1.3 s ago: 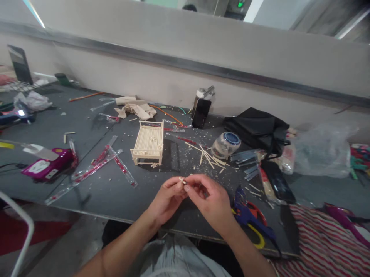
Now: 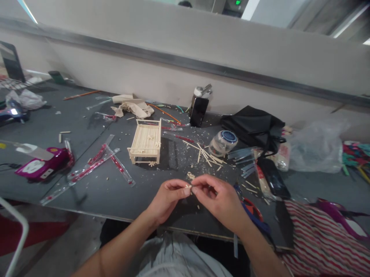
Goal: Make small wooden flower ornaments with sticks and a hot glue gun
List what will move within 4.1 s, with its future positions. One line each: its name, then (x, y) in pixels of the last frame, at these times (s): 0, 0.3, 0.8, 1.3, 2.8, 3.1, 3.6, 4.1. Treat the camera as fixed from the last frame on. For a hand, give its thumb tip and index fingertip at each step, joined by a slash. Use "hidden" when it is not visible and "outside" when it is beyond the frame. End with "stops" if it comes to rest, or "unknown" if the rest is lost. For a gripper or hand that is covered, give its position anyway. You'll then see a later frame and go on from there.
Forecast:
small wooden stick flower: (188, 186) (183, 181) (182, 181) (180, 178) (177, 176) stops
blue hot glue gun: (250, 213) (250, 213) (245, 211) (242, 214) hidden hidden hidden hidden
left hand: (191, 192)/(189, 188) (186, 187)/(185, 184) (183, 184)/(183, 182) (181, 182)/(181, 181) (178, 177)/(180, 181) stops
right hand: (195, 189)/(192, 187) (232, 194)/(227, 188) (250, 218)/(247, 202) (242, 218)/(246, 199) unknown

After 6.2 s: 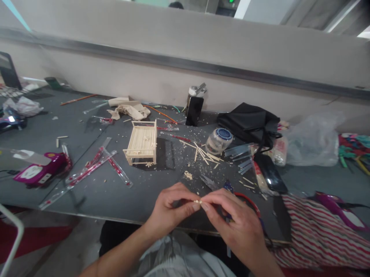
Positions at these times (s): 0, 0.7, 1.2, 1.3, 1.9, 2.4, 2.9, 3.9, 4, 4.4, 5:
small wooden stick flower: (197, 202) (191, 190) (194, 194) (194, 195) (195, 193) (184, 189) (173, 183) (188, 193) (189, 194) (190, 197) (192, 197)
left hand: (199, 205)/(202, 203) (189, 194)/(193, 192) (192, 198)/(196, 195) (193, 200)/(197, 197) (189, 193)/(194, 194) (182, 186)/(181, 192) (172, 182)/(170, 185) (188, 196)/(188, 193) (190, 196)/(189, 194) (193, 200)/(191, 196) (194, 201)/(191, 197)
right hand: (205, 202)/(202, 206) (205, 196)/(201, 190) (200, 199)/(197, 193) (200, 199)/(197, 193) (206, 190)/(203, 187) (210, 189)/(208, 192) (205, 197)/(209, 208) (198, 194)/(197, 198) (197, 193)/(195, 198) (198, 196)/(196, 201) (198, 198)/(196, 203)

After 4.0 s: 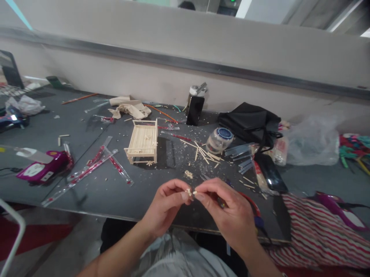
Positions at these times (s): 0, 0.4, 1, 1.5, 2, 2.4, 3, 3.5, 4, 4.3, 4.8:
small wooden stick flower: (189, 192) (191, 195) (192, 195) (192, 197) (191, 190) (189, 188) (187, 183) (187, 186) (189, 187) (194, 189) (202, 197)
blue hot glue gun: (232, 205) (232, 205) (232, 205) (232, 205) (232, 205) (232, 205) (236, 208) (234, 208) (267, 205) (252, 205) (236, 196)
left hand: (190, 194)/(189, 193) (193, 198)/(191, 194) (195, 199)/(191, 196) (195, 201)/(192, 198) (191, 195)/(191, 186) (190, 190)/(190, 186) (188, 187)/(186, 184) (188, 190)/(185, 186) (191, 191)/(188, 186) (196, 193)/(193, 188) (204, 203)/(198, 197)
right hand: (197, 191)/(196, 196) (198, 194)/(196, 199) (198, 196)/(196, 201) (198, 197)/(196, 202) (200, 200)/(199, 194) (217, 199)/(211, 199) (241, 212)/(243, 198) (239, 215)/(238, 199) (262, 215)/(251, 211) (226, 213)/(226, 204) (210, 199)/(209, 198)

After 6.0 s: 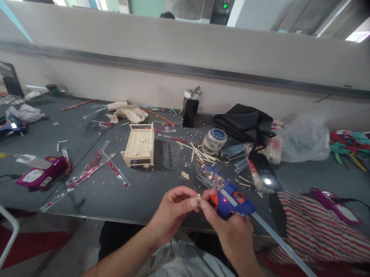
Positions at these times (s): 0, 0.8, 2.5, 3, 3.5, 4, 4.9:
small wooden stick flower: (198, 198) (198, 198) (182, 192) (181, 192) (176, 185) (167, 178) (169, 178)
blue hot glue gun: (229, 196) (228, 196) hidden hidden (243, 220) (225, 198) (243, 211)
left hand: (199, 201)/(197, 199) (197, 200)/(197, 199) (183, 196)/(181, 194) (183, 195)/(181, 194) (177, 189)/(176, 190) (169, 179)/(168, 181) (169, 179)/(169, 180)

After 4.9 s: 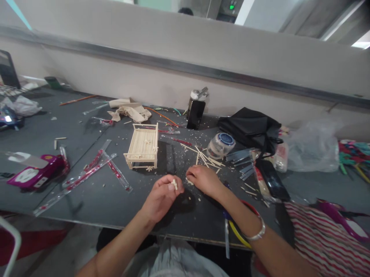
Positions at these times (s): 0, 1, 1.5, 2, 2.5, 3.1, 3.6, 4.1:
small wooden stick flower: (175, 185) (187, 194) (196, 199) (198, 200) (198, 200) (184, 190) (175, 186) (175, 187)
short wooden stick piece: hidden (208, 191) (205, 201) (201, 201) (201, 201) hidden hidden hidden
left hand: (175, 187)/(175, 188) (189, 197)/(189, 197) (198, 202)/(197, 201) (199, 206)/(197, 203) (201, 204)/(197, 203) (185, 193)/(184, 193) (176, 187)/(176, 188) (176, 188)/(175, 189)
right hand: (189, 175)/(187, 179) (210, 190)/(205, 188) (207, 202)/(205, 198) (202, 201)/(202, 201) (202, 202)/(202, 202) (207, 183)/(205, 182) (194, 183)/(192, 186) (198, 184)/(196, 188)

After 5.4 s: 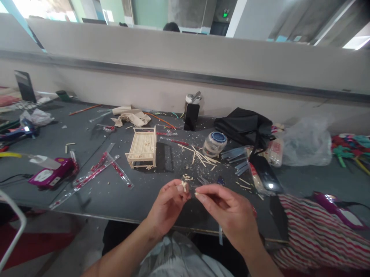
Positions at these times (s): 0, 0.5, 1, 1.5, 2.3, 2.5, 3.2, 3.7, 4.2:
small wooden stick flower: (185, 185) (190, 192) (191, 193) (191, 194) (191, 193) (191, 193) (191, 186) (192, 189) (195, 194)
left hand: (184, 188)/(183, 188) (190, 194)/(190, 193) (191, 196)/(190, 195) (190, 197)/(189, 194) (192, 197)/(189, 194) (193, 197)/(189, 193) (191, 190)/(190, 188) (193, 195)/(191, 191) (198, 200)/(196, 195)

